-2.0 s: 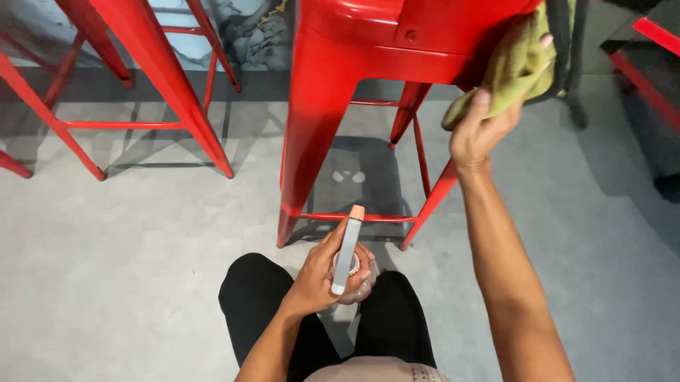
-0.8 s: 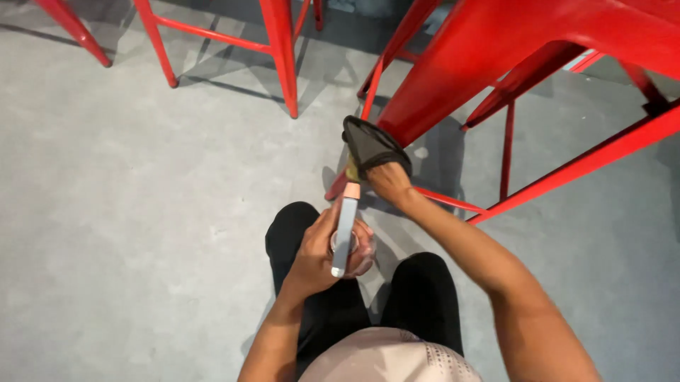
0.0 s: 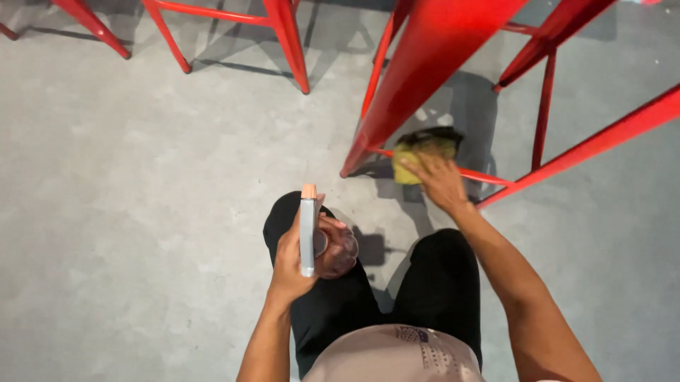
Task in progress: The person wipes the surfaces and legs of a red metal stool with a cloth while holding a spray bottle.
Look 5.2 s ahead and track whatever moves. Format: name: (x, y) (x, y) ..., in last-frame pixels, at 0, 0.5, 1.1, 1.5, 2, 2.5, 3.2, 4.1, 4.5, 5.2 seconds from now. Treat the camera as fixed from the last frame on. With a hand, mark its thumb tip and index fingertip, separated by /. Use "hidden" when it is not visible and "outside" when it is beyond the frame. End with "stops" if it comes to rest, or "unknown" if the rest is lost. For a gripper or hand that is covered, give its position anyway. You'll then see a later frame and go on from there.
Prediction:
yellow-green cleaning cloth: (425, 152) (401, 150) (518, 174) outside outside outside outside (536, 187) outside outside
pink spray bottle with grey head: (324, 242) (368, 257) (405, 245) (427, 260) (413, 261) (417, 264) (412, 255) (420, 262) (427, 260) (427, 250)
left hand: (345, 246)/(325, 196) (386, 265)/(375, 207) (423, 252)/(421, 185) (446, 268)/(450, 199) (429, 264)/(434, 196) (432, 273)/(444, 205) (429, 258)/(430, 201) (433, 269)/(438, 210) (442, 269)/(445, 207) (441, 259)/(445, 200)
right hand: (425, 180)/(407, 157) (397, 170)/(386, 150) (568, 181)/(543, 163) outside (605, 49)/outside outside outside (528, 184)/(540, 177) outside outside

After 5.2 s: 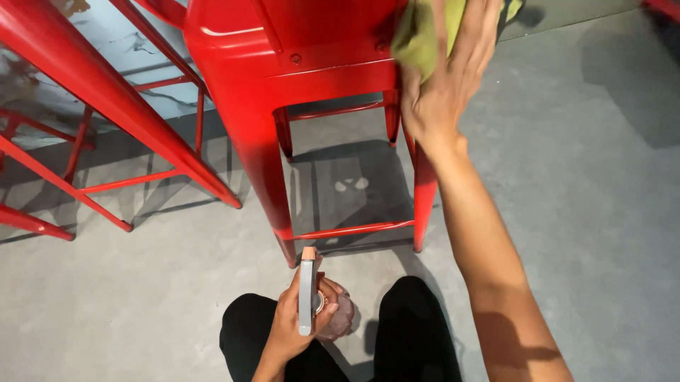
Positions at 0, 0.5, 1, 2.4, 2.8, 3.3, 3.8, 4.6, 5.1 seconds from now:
yellow-green cleaning cloth: (436, 32) (429, 136) (467, 138) (348, 218) (384, 213) (346, 222) (272, 120) (234, 126) outside
pink spray bottle with grey head: (322, 302) (316, 304) (317, 300) (303, 321) (293, 324) (285, 341) (267, 333) (252, 353) outside
left hand: (338, 304)/(321, 253) (333, 303)/(318, 252) (336, 303)/(316, 252) (325, 321)/(291, 273) (318, 325)/(279, 278) (307, 330)/(267, 290) (290, 326)/(247, 288) (276, 343)/(230, 291) outside/(245, 305)
right hand: (412, 57)/(441, 12) (399, 152)/(417, 130) (439, 161)/(457, 146) (341, 230)/(335, 215) (383, 219)/(368, 205) (356, 210)/(350, 209) (281, 152)/(244, 137) (246, 156)/(206, 136) outside

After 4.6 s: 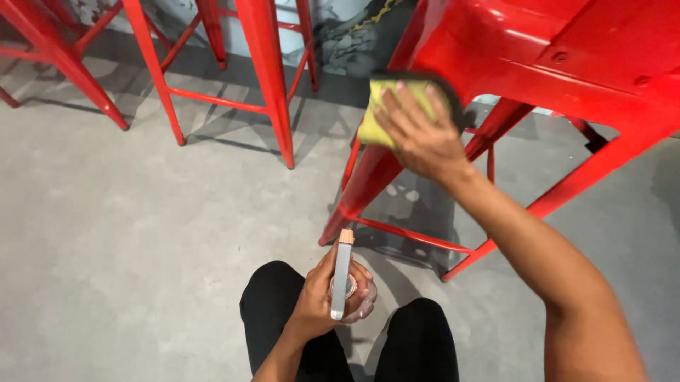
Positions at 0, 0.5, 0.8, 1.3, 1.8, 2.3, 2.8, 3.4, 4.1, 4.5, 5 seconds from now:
yellow-green cleaning cloth: (404, 108) outside outside outside (645, 4) outside outside outside outside outside outside
pink spray bottle with grey head: (347, 286) (374, 313) (446, 302) (621, 61) hidden hidden hidden outside outside outside outside
red metal stool with backrest: (505, 90) (505, 90) (505, 90) (545, 35) (580, 47) outside outside hidden hidden hidden hidden
left hand: (367, 288)/(351, 231) (399, 322)/(389, 244) (467, 317)/(466, 218) (641, 102)/outside unknown
right hand: (394, 135)/(379, 106) outside unknown

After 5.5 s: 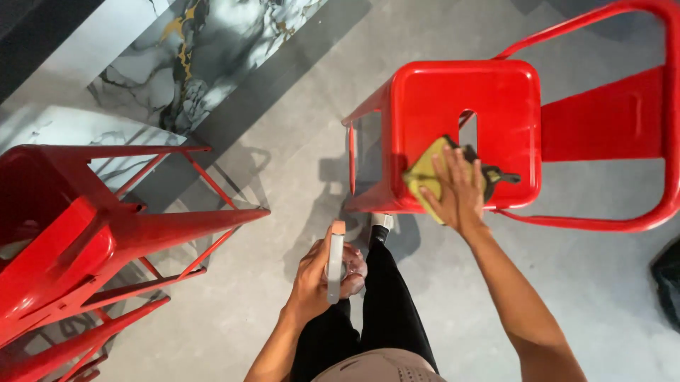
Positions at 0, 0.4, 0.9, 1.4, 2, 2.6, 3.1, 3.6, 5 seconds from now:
yellow-green cleaning cloth: (448, 177) (426, 153) (399, 171) (409, 207) (450, 236) (454, 223) hidden hidden (365, 217)
pink spray bottle with grey head: (340, 268) (341, 279) (339, 279) (336, 250) (334, 251) (340, 245) (334, 235) (328, 220) (316, 255)
left hand: (358, 275)/(345, 232) (359, 287)/(349, 245) (353, 283)/(343, 252) (348, 254)/(342, 233) (343, 254)/(339, 232) (349, 251)/(345, 225) (342, 242)/(338, 215) (337, 223)/(328, 200) (326, 258)/(319, 234)
right hand: (421, 186)/(436, 151) (405, 171)/(402, 143) (376, 187)/(374, 167) (380, 195)/(410, 215) (432, 233)/(454, 222) (435, 220)/(439, 209) (397, 180)/(402, 175) unknown

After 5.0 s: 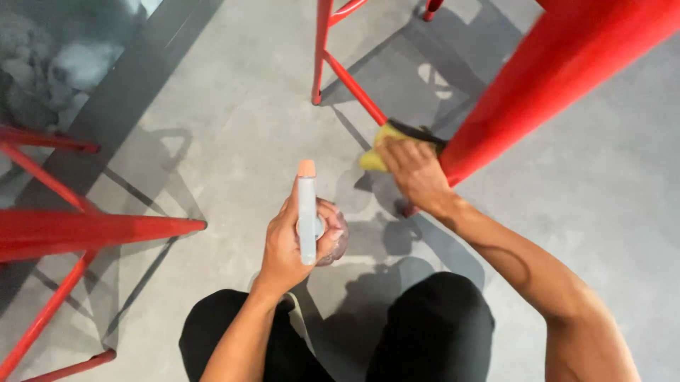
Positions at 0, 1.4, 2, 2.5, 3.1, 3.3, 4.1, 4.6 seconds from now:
yellow-green cleaning cloth: (398, 145) hidden (500, 138) (559, 76) (544, 100) (585, 71) hidden hidden
pink spray bottle with grey head: (316, 225) (383, 232) (388, 224) (382, 226) (365, 241) (367, 226) (385, 199) (369, 206)
left hand: (341, 230)/(313, 174) (405, 241)/(381, 242) (410, 235)/(389, 229) (408, 235)/(397, 196) (389, 247)/(374, 198) (389, 234)/(372, 227) (396, 206)/(383, 203) (392, 204)/(376, 138)

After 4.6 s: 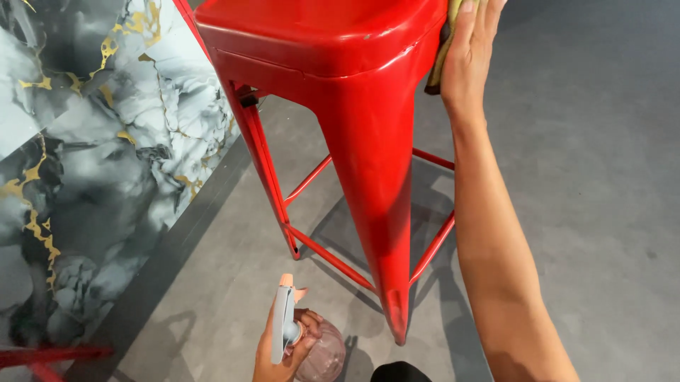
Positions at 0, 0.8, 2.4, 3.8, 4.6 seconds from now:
yellow-green cleaning cloth: (448, 37) (382, 160) (395, 165) hidden (355, 245)
pink spray bottle with grey head: (303, 337) (322, 332) (313, 342) (302, 323) (249, 346)
left hand: (319, 332)/(299, 288) (327, 335)/(319, 292) (326, 356)/(318, 325) (315, 336)/(304, 313) (269, 353)/(255, 330)
right hand: (468, 5)/outside (370, 197)/(353, 168) (386, 167)/(391, 127) unknown

